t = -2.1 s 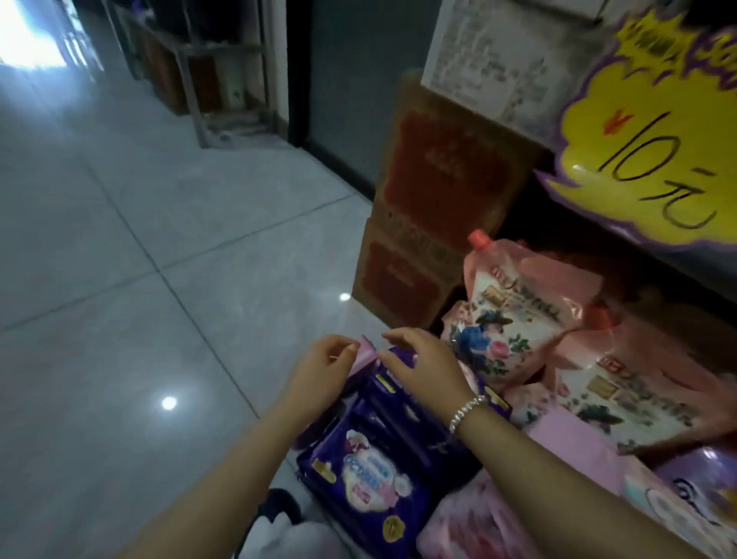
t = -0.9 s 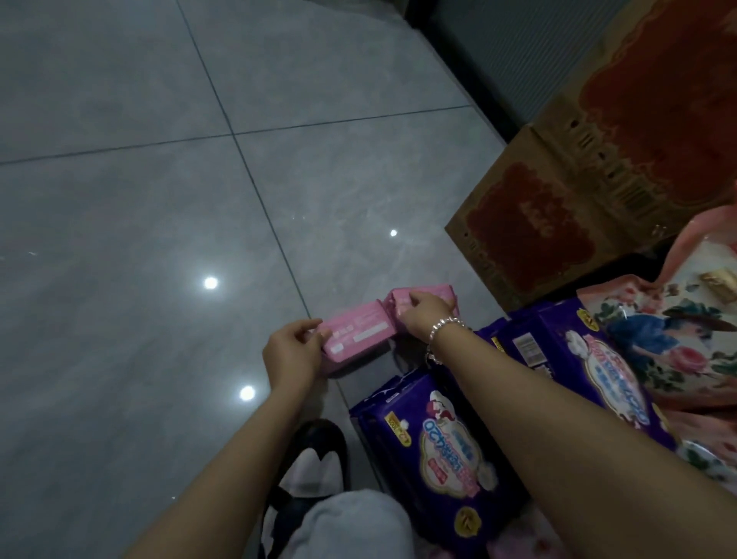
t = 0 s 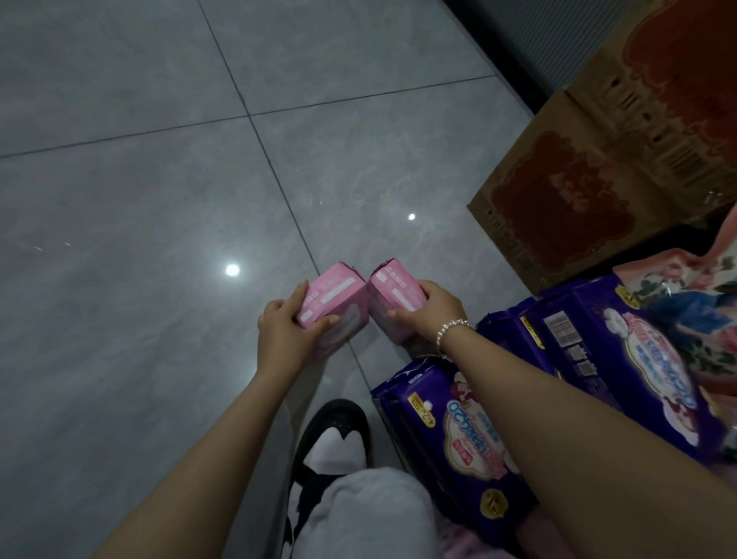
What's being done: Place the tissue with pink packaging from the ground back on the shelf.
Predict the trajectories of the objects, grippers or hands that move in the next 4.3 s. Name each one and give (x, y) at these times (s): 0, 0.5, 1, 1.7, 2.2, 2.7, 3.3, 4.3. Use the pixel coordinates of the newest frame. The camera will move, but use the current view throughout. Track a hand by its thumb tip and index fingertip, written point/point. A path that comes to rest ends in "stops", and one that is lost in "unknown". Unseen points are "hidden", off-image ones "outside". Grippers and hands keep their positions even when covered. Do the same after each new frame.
small pink tissue pack with cloud label: (334, 305) (326, 273) outside hidden hidden hidden hidden hidden
small pink tissue pack with cloud label: (396, 300) (419, 277) hidden hidden hidden hidden hidden hidden
left hand: (334, 313)/(300, 277) (308, 260)/(276, 241) unknown
right hand: (386, 312)/(406, 289) (419, 267)/(428, 282) unknown

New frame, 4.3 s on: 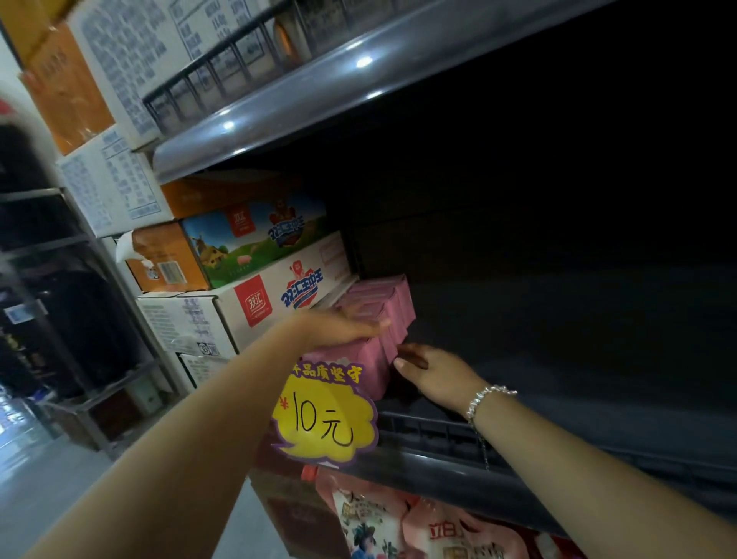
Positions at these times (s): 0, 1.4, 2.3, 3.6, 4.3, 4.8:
small pink tissue pack with cloud label: (363, 328) (354, 337) (336, 343) stops
small pink tissue pack with cloud label: (351, 360) (334, 366) stops
left hand: (391, 330)/(369, 305) (391, 315)/(393, 292) outside/(435, 546) outside outside outside
right hand: (393, 360)/(395, 345) (411, 344)/(410, 314) outside outside outside unknown

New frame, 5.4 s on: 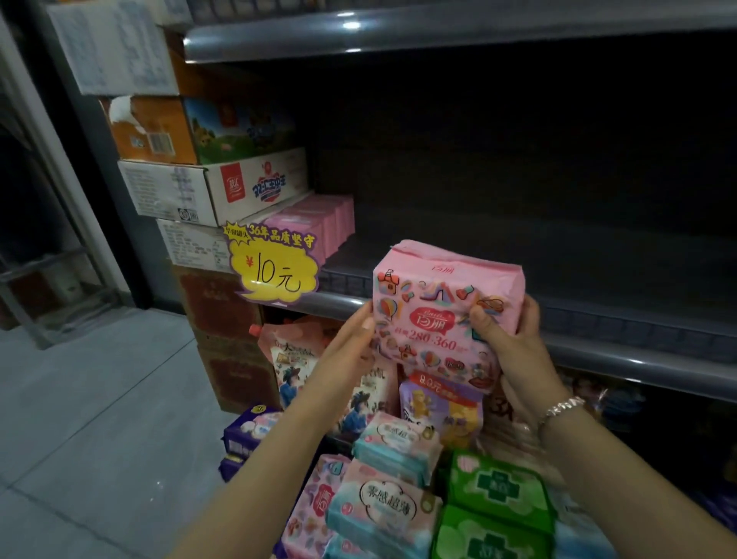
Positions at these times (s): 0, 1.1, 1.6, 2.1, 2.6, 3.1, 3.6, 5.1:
large pink patterned tissue pack: (446, 315) (433, 240) stops
large pink patterned tissue pack: outside outside outside outside outside hidden outside (290, 474)
left hand: (370, 319)/(378, 304) (354, 404)/(351, 377) (309, 548)/(303, 516) outside outside (217, 540)/(205, 549) (270, 492)/(259, 503) (299, 526)/(290, 540)
right hand: (472, 313)/(496, 286) (415, 308)/(437, 267) (347, 537)/(352, 483) outside outside/(305, 554) (245, 551)/(252, 496) (299, 474)/(298, 485) (359, 426)/(356, 441)

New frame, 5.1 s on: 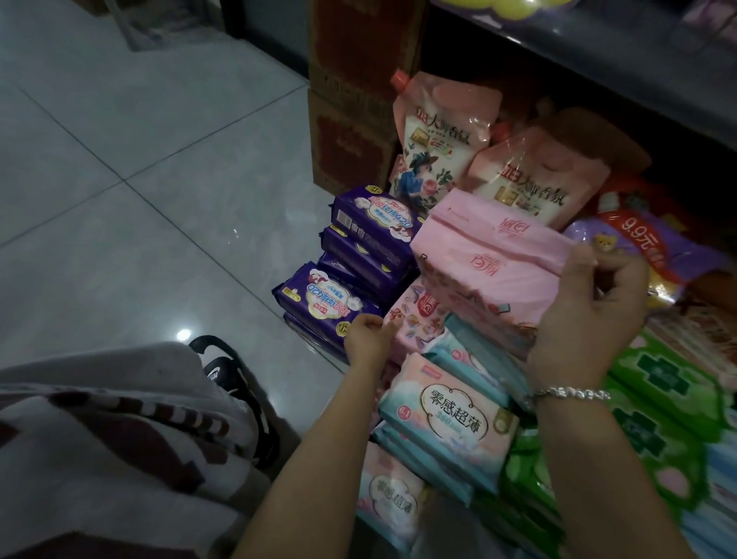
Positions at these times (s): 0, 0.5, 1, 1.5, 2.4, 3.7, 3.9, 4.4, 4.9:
large pink patterned tissue pack: (495, 271) (513, 266) (506, 278) (650, 295) hidden hidden hidden outside outside
large pink patterned tissue pack: (417, 316) (420, 312) (396, 326) (405, 286) outside outside stops
left hand: (400, 318)/(386, 325) (381, 308)/(377, 323) (361, 292)/(352, 303) (331, 244)/(327, 272) outside unknown
right hand: (587, 248)/(589, 265) (605, 245)/(610, 261) (587, 251)/(582, 267) (731, 244)/outside unknown

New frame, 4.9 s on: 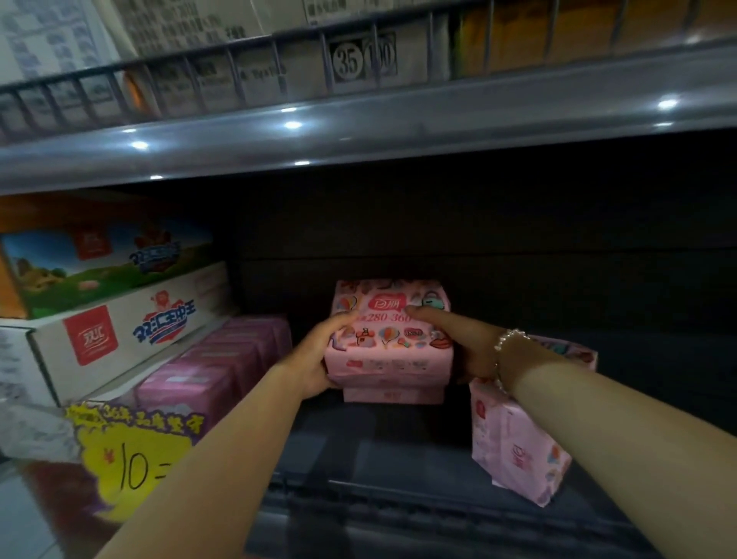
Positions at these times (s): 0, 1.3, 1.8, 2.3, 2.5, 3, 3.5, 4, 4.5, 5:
large pink patterned tissue pack: (389, 332) (327, 378) (318, 378) (326, 368) stops
large pink patterned tissue pack: (527, 426) (527, 426) (527, 426) (563, 422) (549, 417) (441, 438) (297, 434) (303, 424) (297, 419) (286, 420)
left hand: (361, 315)/(375, 330) (305, 387)/(281, 358) (363, 379)/(338, 371) (537, 394)/(471, 387) (537, 397)/(459, 389) (396, 384)/(354, 384) (299, 373)/(293, 367) (335, 377)/(315, 320) (321, 371)/(312, 330) (307, 368)/(308, 329)
right hand: (403, 314)/(402, 330) (335, 392)/(383, 345) (402, 380)/(402, 338) (532, 390)/(560, 346) (536, 377)/(555, 348) (479, 402)/(484, 390) (343, 408)/(341, 389) (383, 328)/(379, 329) (333, 332)/(328, 348) (343, 353)/(352, 355)

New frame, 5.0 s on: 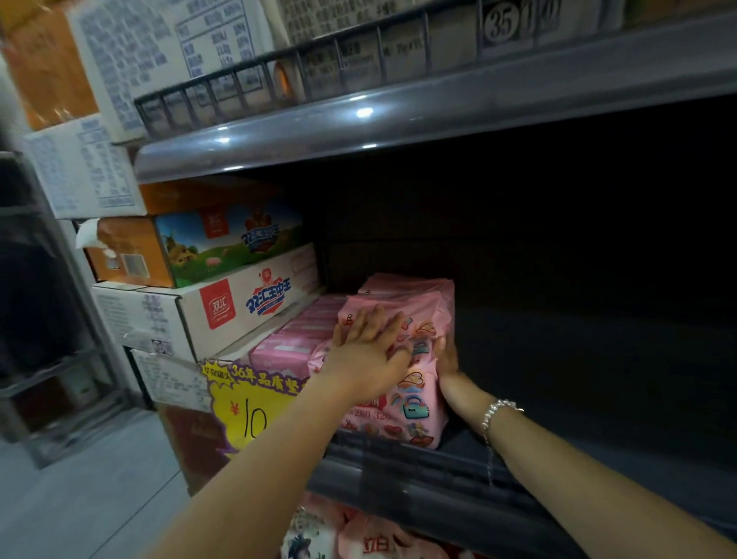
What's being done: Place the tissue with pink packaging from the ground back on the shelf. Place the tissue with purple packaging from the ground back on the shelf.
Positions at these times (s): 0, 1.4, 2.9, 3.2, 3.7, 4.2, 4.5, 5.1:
left hand: (404, 344)/(402, 308) outside outside outside outside outside outside outside
right hand: (438, 332)/(439, 336) outside outside outside outside outside outside outside

